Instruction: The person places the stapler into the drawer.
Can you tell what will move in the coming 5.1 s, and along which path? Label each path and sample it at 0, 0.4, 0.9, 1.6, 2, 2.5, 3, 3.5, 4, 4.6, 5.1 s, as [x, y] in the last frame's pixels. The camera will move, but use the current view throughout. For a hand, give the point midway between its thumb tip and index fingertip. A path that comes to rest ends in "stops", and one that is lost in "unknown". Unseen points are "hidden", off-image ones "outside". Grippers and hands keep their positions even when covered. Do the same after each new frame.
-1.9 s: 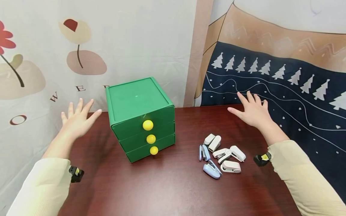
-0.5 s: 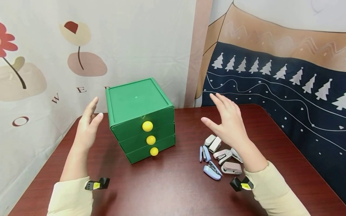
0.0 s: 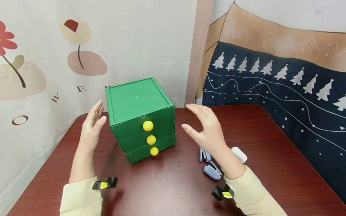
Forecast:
green top drawer with yellow knob: [145, 124] [145, 124] [145, 124] [145, 124] [146, 129] [151, 141] [155, 152] [156, 154] stops
right hand: [180, 115] [165, 123] [152, 127] [141, 127] [143, 133] [150, 148] [155, 161] [158, 164] [176, 159] [205, 144] [213, 140]

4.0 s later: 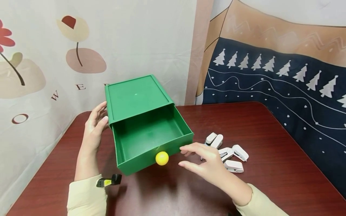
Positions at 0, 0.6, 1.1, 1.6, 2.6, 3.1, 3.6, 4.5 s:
pinkish white mini stapler: [217, 142] [217, 142] [217, 142] [217, 142] [217, 145] [218, 139] [217, 132] [202, 115]
right hand: [176, 158] [205, 142] [214, 138] [214, 139] [214, 143] [216, 137] [216, 130] [202, 112]

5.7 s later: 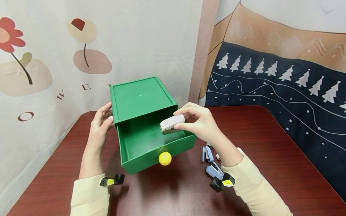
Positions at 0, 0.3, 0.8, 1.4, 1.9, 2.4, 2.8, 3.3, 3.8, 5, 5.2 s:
pinkish white mini stapler: [172, 124] [173, 127] [176, 136] stops
white mini stapler: [213, 141] [213, 141] [213, 141] [213, 141] [213, 141] [213, 141] [213, 141] [213, 142] [214, 140] [208, 118] [204, 114]
right hand: [170, 121] [170, 123] [172, 123] [196, 121] [204, 131] [206, 135] [206, 140] [206, 143] [206, 138] [202, 116] [197, 112]

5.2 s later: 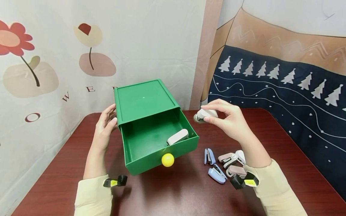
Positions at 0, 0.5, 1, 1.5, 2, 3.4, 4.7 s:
white mini stapler: [205, 116] [188, 113] [174, 117] [172, 121] [172, 128] stops
right hand: [199, 114] [181, 112] [165, 117] [162, 121] [162, 124] [200, 130] [232, 148]

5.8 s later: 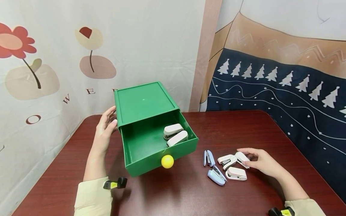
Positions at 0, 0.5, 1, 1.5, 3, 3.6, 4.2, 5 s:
white mini stapler: [243, 160] [244, 155] [237, 149] [223, 138] [155, 133] [155, 141] [152, 146] [152, 146]
right hand: [236, 157] [238, 152] [231, 147] [218, 136] [148, 132] [147, 140] [147, 138] [167, 145]

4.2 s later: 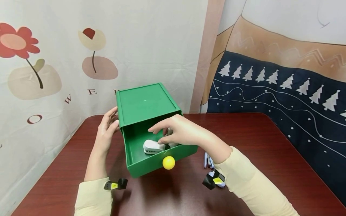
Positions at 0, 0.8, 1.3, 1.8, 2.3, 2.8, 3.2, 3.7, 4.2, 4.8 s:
green top drawer with yellow knob: [163, 157] [163, 157] [163, 157] [163, 157] [159, 148] [154, 134] [152, 128] stops
right hand: [149, 138] [169, 145] [167, 164] [163, 166] [157, 156] [151, 138] [149, 131] [152, 132] [153, 143] [153, 148]

